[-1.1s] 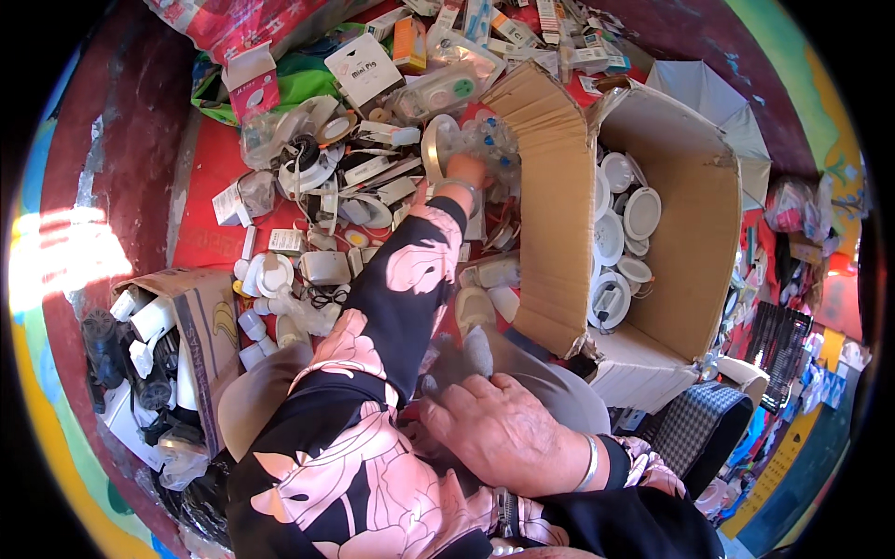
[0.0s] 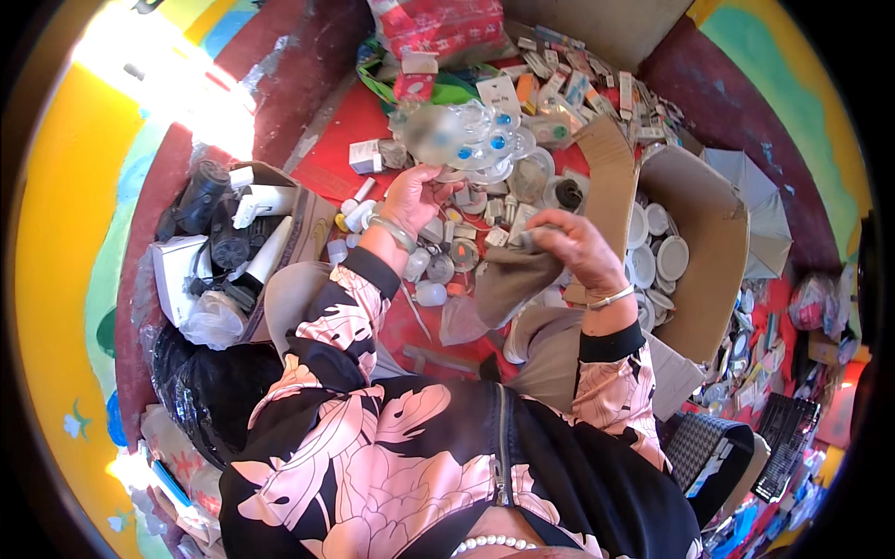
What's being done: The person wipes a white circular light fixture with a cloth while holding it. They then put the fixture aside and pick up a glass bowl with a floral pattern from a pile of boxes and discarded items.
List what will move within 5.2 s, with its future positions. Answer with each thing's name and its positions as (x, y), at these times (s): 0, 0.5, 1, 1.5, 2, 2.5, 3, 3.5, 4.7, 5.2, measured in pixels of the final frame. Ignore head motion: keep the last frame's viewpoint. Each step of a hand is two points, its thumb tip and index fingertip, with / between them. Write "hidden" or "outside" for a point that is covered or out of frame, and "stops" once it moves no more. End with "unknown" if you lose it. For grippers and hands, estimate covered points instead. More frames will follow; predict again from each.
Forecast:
flower-shaped glass light fixture with blue crystals and white base: (466, 138) (435, 89) (497, 118) (489, 145) (485, 174) (484, 189) (485, 172) (468, 139) (463, 131) (466, 131)
grey-brown wiping cloth: (515, 275) (488, 224) (509, 221) (501, 230) (509, 234) (517, 238) (525, 242) (497, 248) (485, 241) (489, 225)
left hand: (436, 165)/(444, 163) (392, 146)/(405, 138) (432, 151)/(442, 144) (434, 155)/(438, 138) (426, 159)/(424, 137) (432, 166)/(432, 136) (430, 158)/(433, 141) (417, 135)/(426, 144) (417, 119)/(450, 115) (450, 136)/(434, 106)
right hand: (541, 237)/(529, 236) (518, 129)/(506, 119) (539, 148)/(532, 134) (527, 167)/(524, 152) (517, 179)/(516, 157) (525, 168)/(530, 140) (519, 178)/(516, 162) (502, 185)/(494, 188) (497, 169)/(490, 171) (488, 178)/(485, 180)

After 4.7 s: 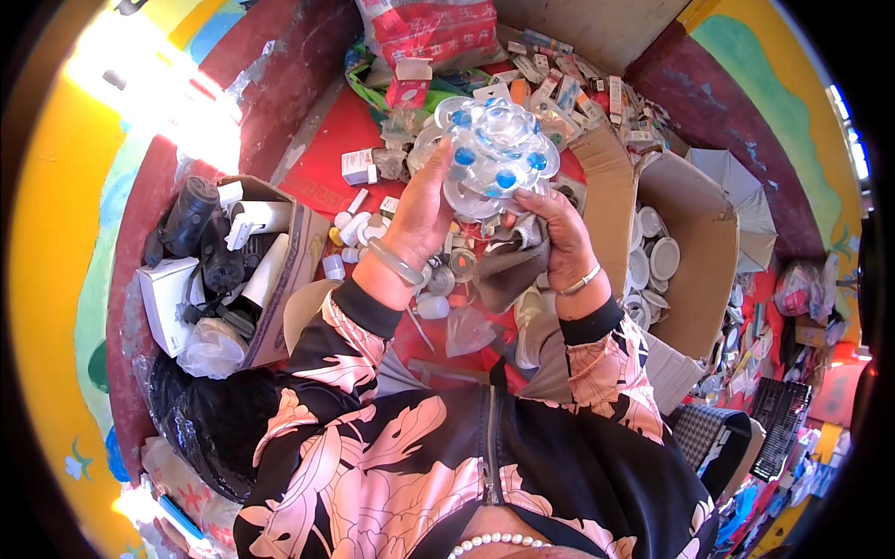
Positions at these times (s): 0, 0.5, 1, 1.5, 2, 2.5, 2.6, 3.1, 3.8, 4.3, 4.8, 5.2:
flower-shaped glass light fixture with blue crystals and white base: (489, 151) (490, 150) (481, 149) (456, 164) (455, 159) (250, 224) (220, 252) (245, 290) (256, 249) (255, 251) (254, 238) (255, 228)
grey-brown wiping cloth: (512, 263) (511, 245) (502, 238) (597, 190) (600, 198) (572, 193) (564, 198) (554, 231) (532, 244) (539, 240) (547, 242) (516, 279)
left hand: (446, 139)/(472, 133) (481, 158)/(456, 123) (439, 146)/(451, 128) (411, 150)/(448, 130) (417, 146)/(455, 129) (242, 216)/(262, 191) (210, 256)/(221, 237) (268, 280)/(236, 264) (279, 235)/(248, 226) (272, 234)/(245, 223) (276, 224)/(260, 210) (385, 136)/(374, 140)
right hand: (523, 190)/(514, 192) (509, 198)/(505, 199) (495, 210)/(505, 203) (675, 156)/(647, 135) (694, 177)/(691, 138) (613, 155)/(602, 134) (608, 158)/(597, 138) (583, 186)/(574, 165) (560, 199)/(550, 181) (573, 198)/(564, 181) (588, 205)/(581, 183) (538, 247)/(521, 229)

